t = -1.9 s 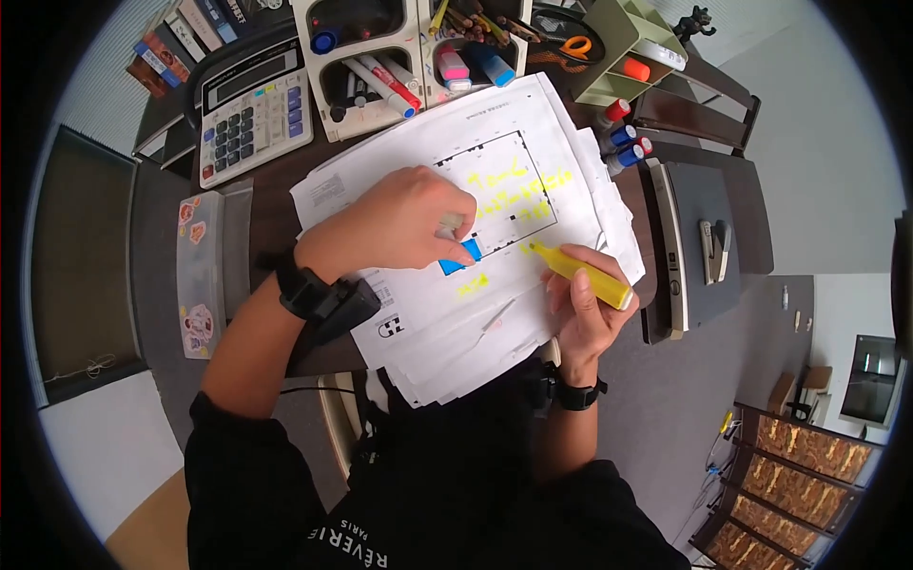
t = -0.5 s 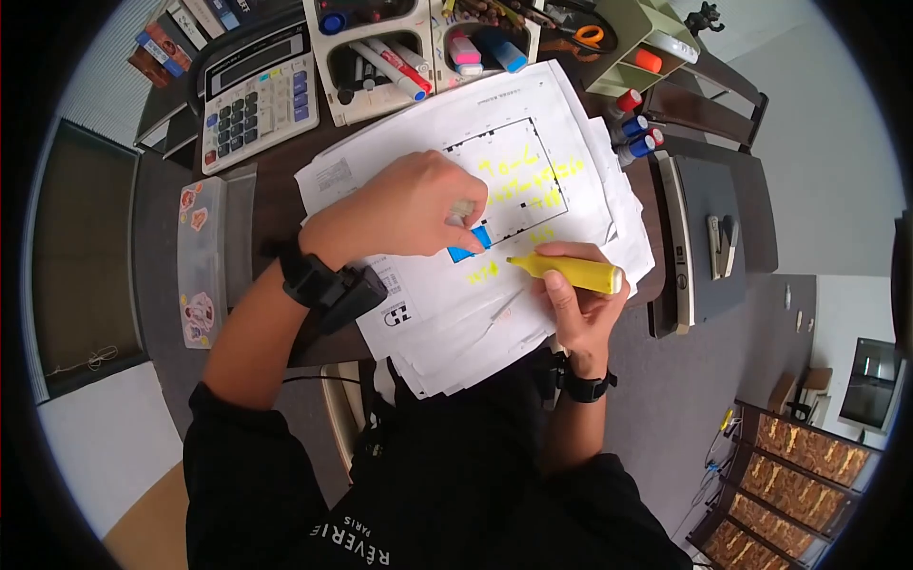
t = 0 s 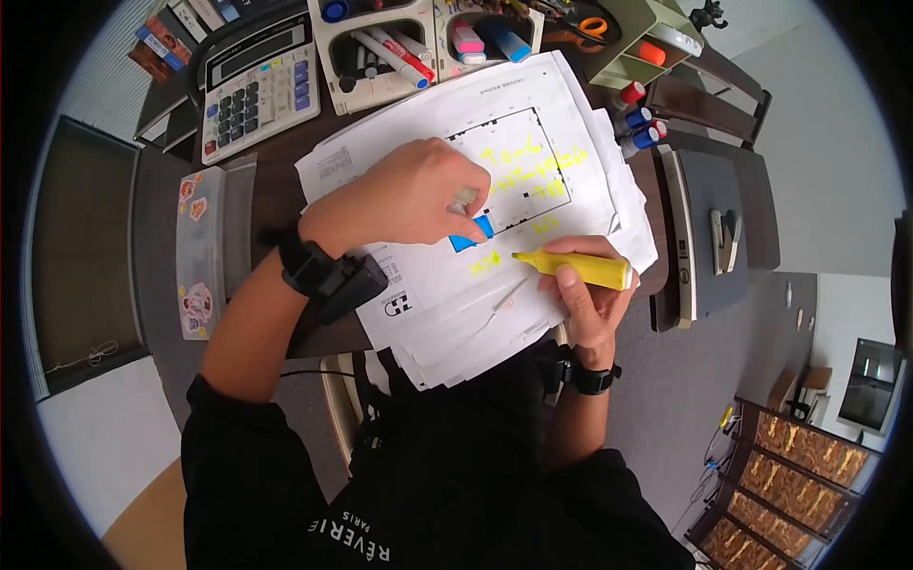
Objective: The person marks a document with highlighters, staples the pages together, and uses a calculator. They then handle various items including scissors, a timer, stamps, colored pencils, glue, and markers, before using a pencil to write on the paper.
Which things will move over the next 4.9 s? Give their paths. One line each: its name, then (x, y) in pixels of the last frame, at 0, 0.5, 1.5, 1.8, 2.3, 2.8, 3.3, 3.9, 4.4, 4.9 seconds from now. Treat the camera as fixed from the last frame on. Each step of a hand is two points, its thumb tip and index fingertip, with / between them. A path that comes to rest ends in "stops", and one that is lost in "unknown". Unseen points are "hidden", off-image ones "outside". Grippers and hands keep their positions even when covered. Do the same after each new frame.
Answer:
yellow highlighter: (579, 268) (549, 275) (543, 276) (548, 271) (551, 276) (563, 274) (562, 270) (561, 272) (570, 258) (567, 263)
right hand: (558, 268)/(551, 252) (524, 274)/(529, 257) (519, 274)/(521, 255) (523, 266)/(526, 252) (526, 269)/(529, 256) (537, 271)/(540, 253) (537, 268)/(541, 249) (530, 272)/(537, 253) (546, 270)/(546, 235) (537, 263)/(541, 239)

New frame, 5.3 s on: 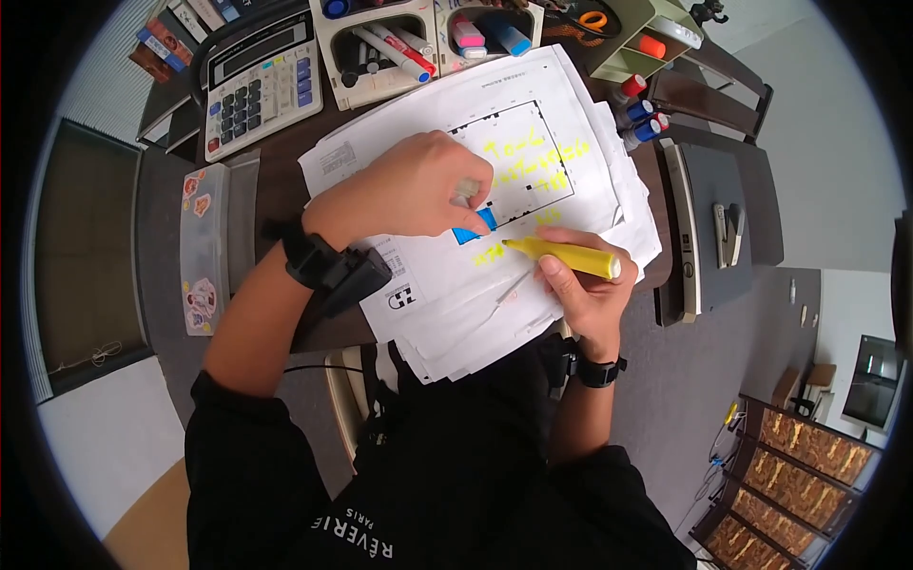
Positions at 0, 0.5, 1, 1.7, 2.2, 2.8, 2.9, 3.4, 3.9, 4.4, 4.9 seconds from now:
left hand: (471, 233)/(460, 204) (455, 246)/(462, 213) (451, 253)/(464, 217) stops
right hand: (538, 259)/(542, 235) (537, 261)/(541, 239) (540, 258)/(548, 243) (539, 257)/(545, 238) (540, 253)/(545, 237) (556, 260)/(554, 231) (561, 254)/(561, 227) (553, 247)/(552, 215) (538, 264)/(545, 234) (554, 253)/(550, 237) unknown

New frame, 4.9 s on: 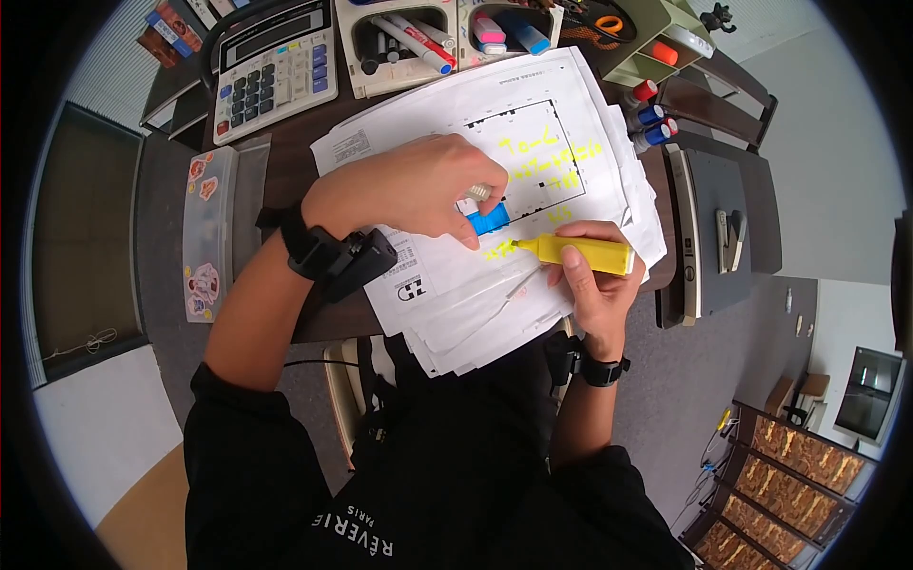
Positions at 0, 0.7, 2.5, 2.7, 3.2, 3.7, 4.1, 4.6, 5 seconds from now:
yellow highlighter: (580, 251) (579, 251) (577, 252) (577, 251) (598, 239) (587, 249) (582, 249) (577, 254) (578, 256)
left hand: (465, 247)/(479, 209) (465, 247)/(479, 209) (464, 247)/(476, 211) (465, 247)/(476, 211) (487, 224)/(475, 201) (505, 227)/(471, 200) (503, 228)/(470, 201) (503, 228)/(470, 200) (498, 224)/(471, 199)

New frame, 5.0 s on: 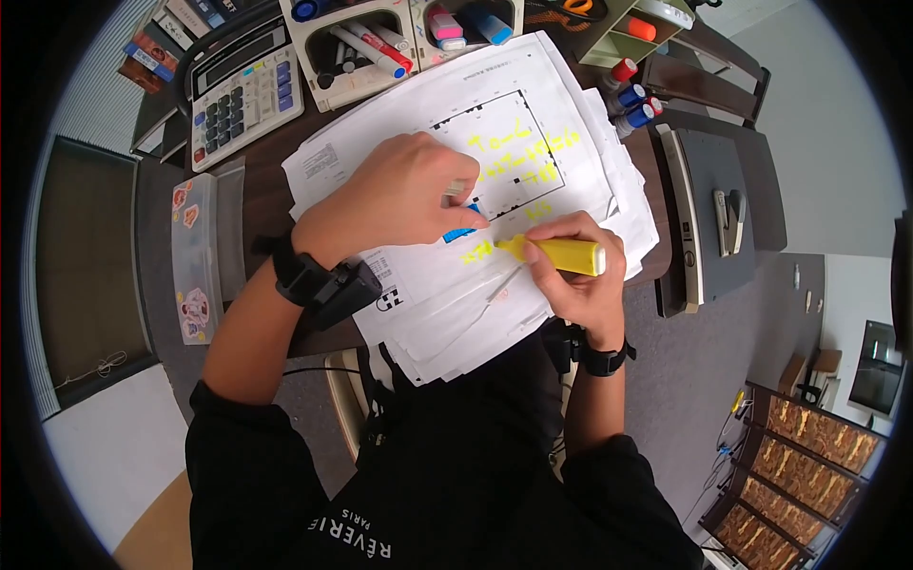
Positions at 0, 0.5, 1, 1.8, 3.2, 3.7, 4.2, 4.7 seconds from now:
yellow highlighter: (556, 254) (565, 249) (582, 244) (628, 216) (613, 223) (614, 219) (615, 221) (668, 217)
translucent highlighter cap: (454, 188) (453, 188) (453, 189) (443, 176) (367, 317) (456, 192) (451, 203) (443, 197)
left hand: (472, 225)/(440, 202) (470, 224)/(442, 203) (470, 226)/(441, 203) (482, 203)/(456, 188) (391, 292)/(373, 301) (481, 208)/(473, 198) (476, 227)/(489, 215) (473, 218)/(476, 210)
right hand: (527, 248)/(536, 238) (535, 240)/(546, 233) (554, 231)/(562, 224) (603, 213)/(610, 191) (603, 247)/(598, 209) (594, 219)/(589, 196) (602, 214)/(589, 201) (654, 220)/(655, 192)

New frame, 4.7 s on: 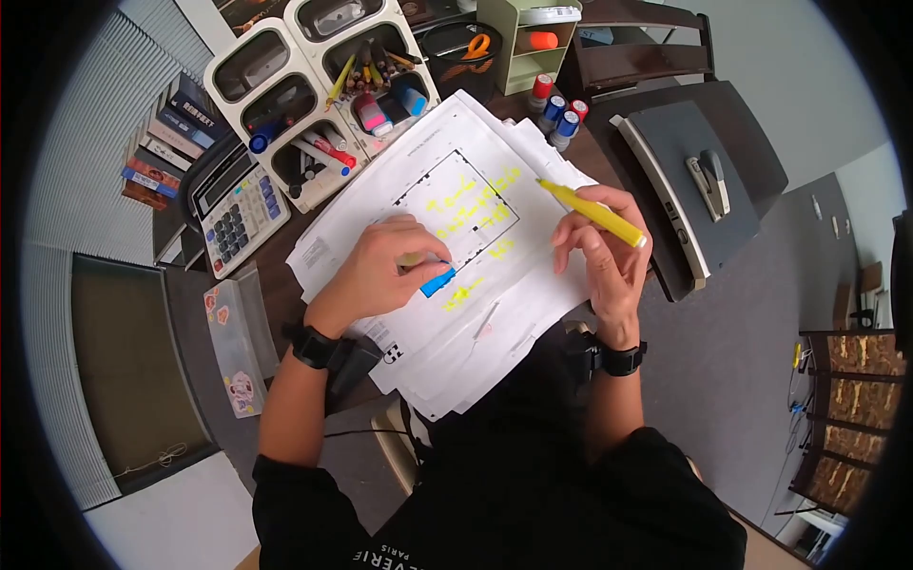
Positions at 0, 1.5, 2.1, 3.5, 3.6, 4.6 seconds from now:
yellow highlighter: (596, 214) (568, 231) (567, 231) (570, 234) (569, 233) (557, 249)
left hand: (441, 269)/(440, 262) (442, 269)/(439, 263) (442, 268)/(441, 263) (441, 269)/(440, 264) (442, 268)/(441, 263) (441, 285)/(466, 274)
right hand: (582, 222)/(577, 196) (547, 230)/(544, 221) (547, 231)/(544, 220) (566, 237)/(551, 224) (564, 239)/(551, 224) (530, 254)/(535, 234)

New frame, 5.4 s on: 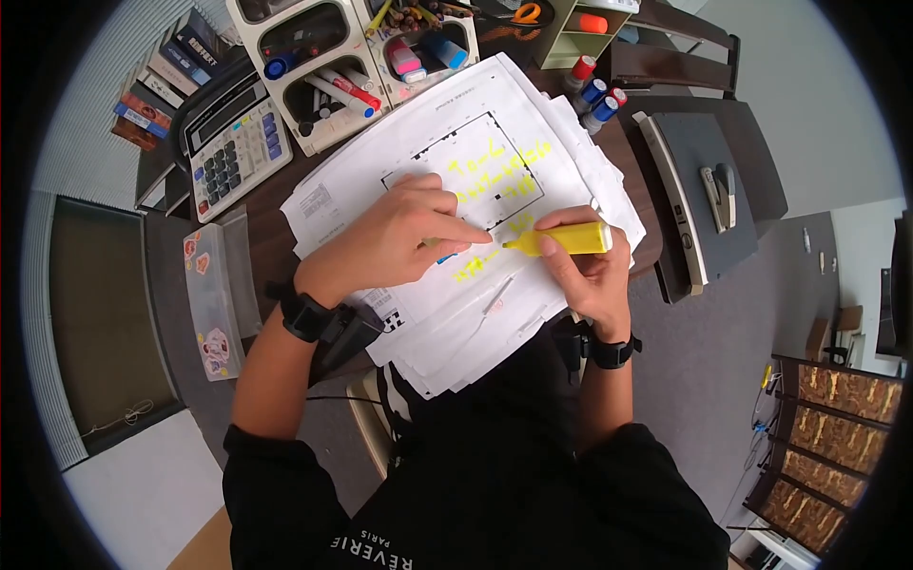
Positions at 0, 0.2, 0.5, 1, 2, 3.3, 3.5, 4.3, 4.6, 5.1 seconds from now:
yellow highlighter: (565, 239) (563, 239) (557, 239) (557, 242) (594, 219) (578, 220) (577, 220) (599, 203) (592, 219) (563, 241)
left hand: (455, 251)/(484, 241) (455, 250)/(485, 241) (453, 249)/(485, 241) (448, 196)/(468, 166) (461, 236)/(470, 227) (462, 234)/(471, 226) (462, 234)/(472, 227) (462, 234)/(472, 226) (461, 240)/(472, 228) (459, 254)/(484, 241)
right hand: (540, 241)/(542, 231) (540, 240)/(541, 230) (535, 240)/(536, 227) (534, 242)/(536, 230) (578, 213)/(574, 203) (555, 214)/(555, 207) (555, 214)/(557, 207) (576, 213)/(589, 179) (564, 224)/(570, 199) (538, 244)/(545, 223)

